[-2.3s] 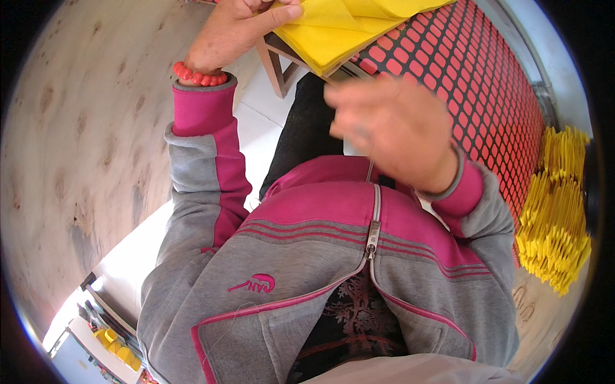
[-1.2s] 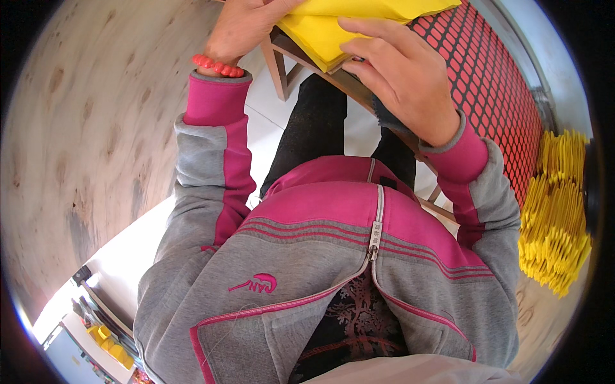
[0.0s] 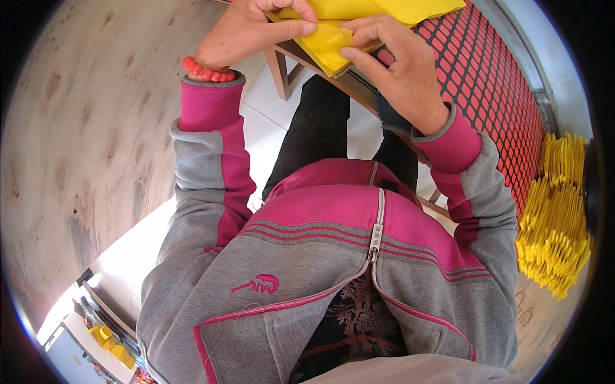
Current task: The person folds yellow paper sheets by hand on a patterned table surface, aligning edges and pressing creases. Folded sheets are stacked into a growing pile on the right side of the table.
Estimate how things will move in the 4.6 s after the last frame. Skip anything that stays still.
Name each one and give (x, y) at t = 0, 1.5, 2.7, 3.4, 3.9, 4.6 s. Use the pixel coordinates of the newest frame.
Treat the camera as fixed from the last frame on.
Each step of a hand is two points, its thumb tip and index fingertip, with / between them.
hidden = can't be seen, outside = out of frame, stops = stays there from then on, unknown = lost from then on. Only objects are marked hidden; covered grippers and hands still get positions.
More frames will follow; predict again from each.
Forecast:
bunch of yellow paper sheets: (370, 7) (353, 8) (373, 8) (368, 10) (363, 5) (362, 5)
left hand: (309, 32)/(310, 22) (312, 18)/(306, 17) (307, 3)/(302, 3) (301, 6)/(309, 9) (310, 20)/(314, 13) (311, 17)/(305, 17)
right hand: (347, 51)/(356, 42) (351, 49)/(365, 25) (393, 124)/(397, 116) (364, 57)/(363, 44) (354, 50)/(364, 43) (357, 47)/(367, 40)

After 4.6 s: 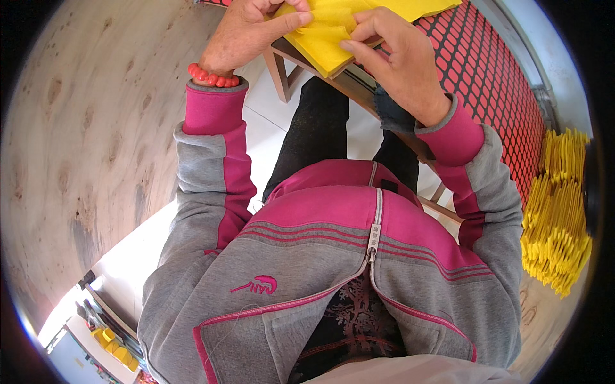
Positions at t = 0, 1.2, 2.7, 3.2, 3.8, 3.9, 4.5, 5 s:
left hand: (306, 19)/(300, 19) (295, 23)/(302, 19) (297, 3)/(282, 2) (301, 17)/(309, 18) (300, 19)/(307, 18) (300, 18)/(307, 18) (301, 27)/(300, 27) (297, 30)/(291, 30)
right hand: (352, 48)/(361, 41) (345, 47)/(355, 42) (394, 126)/(398, 117) (373, 159)/(379, 147) (347, 51)/(356, 46) (345, 45)/(357, 42) (340, 46)/(349, 35) (343, 49)/(356, 31)

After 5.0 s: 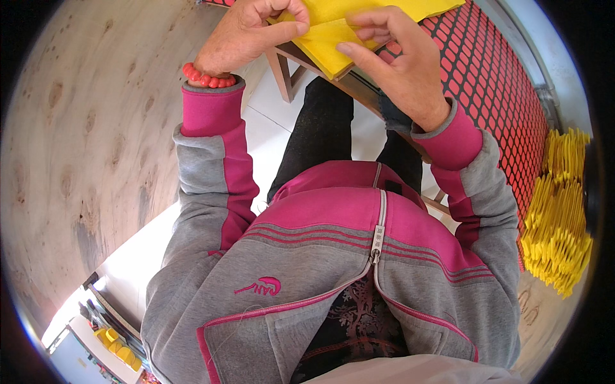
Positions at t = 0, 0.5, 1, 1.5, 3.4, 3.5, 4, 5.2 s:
bunch of yellow paper sheets: (351, 6) (332, 11) (369, 10) outside (372, 3) (371, 4) (360, 6) (345, 11)
left hand: (302, 31)/(296, 31) (309, 29)/(302, 28) (312, 17)/(304, 20) outside (311, 31)/(300, 28) (311, 30)/(300, 29) (315, 35)/(307, 28) (318, 28)/(308, 27)
right hand: (349, 51)/(362, 32) (350, 44)/(356, 34) (354, 140)/(361, 132) (395, 126)/(397, 117) (352, 53)/(358, 39) (351, 54)/(351, 39) (352, 49)/(360, 41) (353, 51)/(361, 42)

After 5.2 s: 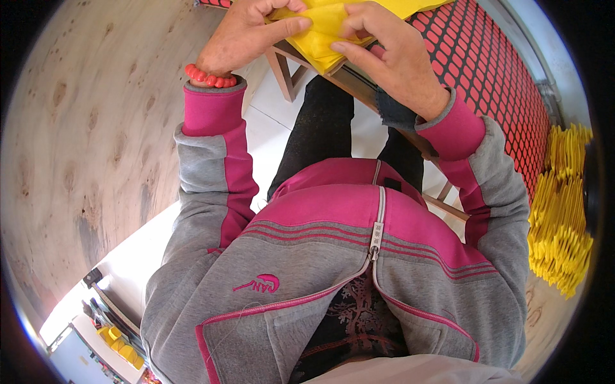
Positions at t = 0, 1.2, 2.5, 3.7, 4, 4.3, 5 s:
left hand: (309, 25)/(300, 25) (307, 21)/(299, 24) (299, 31)/(299, 24) (309, 34)/(304, 31) (308, 34)/(303, 27) (309, 45)/(306, 28) outside
right hand: (344, 46)/(351, 37) (342, 44)/(348, 39) (340, 45)/(352, 42) (342, 46)/(350, 38) (342, 42)/(349, 35) (343, 40)/(350, 33) (397, 127)/(399, 116)

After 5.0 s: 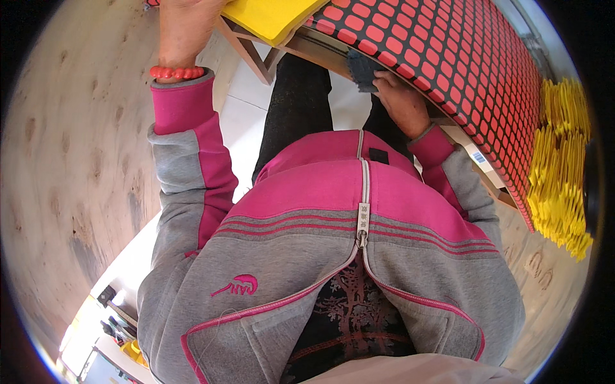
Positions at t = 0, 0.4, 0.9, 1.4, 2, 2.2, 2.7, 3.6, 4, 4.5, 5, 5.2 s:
bunch of yellow paper sheets: hidden hidden hidden hidden outside outside outside outside (466, 42) (463, 55) stops
left hand: outside outside outside (251, 16)/outside outside (249, 4)/outside outside (485, 80)/(487, 77) (507, 120)/(499, 102) (460, 31)/outside (466, 35)/outside (466, 36)/outside
right hand: (376, 93)/(377, 81) (359, 112)/(360, 98) (293, 26)/(287, 17) (291, 15)/(298, 8) outside (363, 29)/(366, 22) (362, 13)/(347, 24) (474, 10)/(463, 0) (506, 58)/(499, 48) (513, 52)/(503, 48) (507, 30)/(503, 36) (504, 29)/(500, 33)

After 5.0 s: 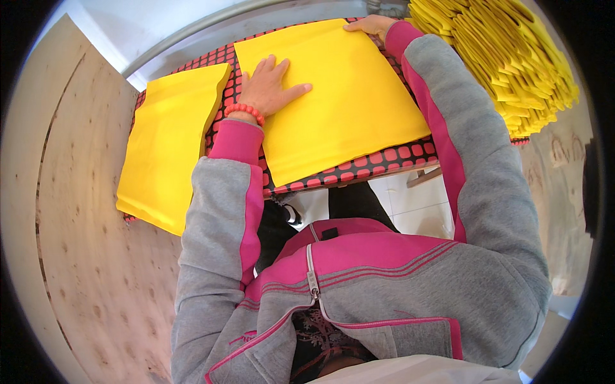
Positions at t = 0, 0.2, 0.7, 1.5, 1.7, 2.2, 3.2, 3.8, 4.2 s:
bunch of yellow paper sheets: (329, 98) (330, 98) (330, 100) (336, 90) (340, 91) stops
left hand: (308, 90)/(283, 62) (308, 89)/(283, 61) (311, 89)/(289, 61) (320, 100)/(307, 71) (326, 108)/(314, 76) (323, 107)/(311, 77) (325, 115)/(310, 79) (325, 119)/(311, 82) (323, 107)/(304, 76)
right hand: (342, 28)/(346, 35) (341, 28)/(345, 34) (346, 33)/(352, 38) (367, 47)/(372, 47) (366, 50)/(370, 46) (387, 65)/(390, 59) (415, 89)/(423, 86) (365, 18)/(364, 26) (349, 25)/(355, 17)

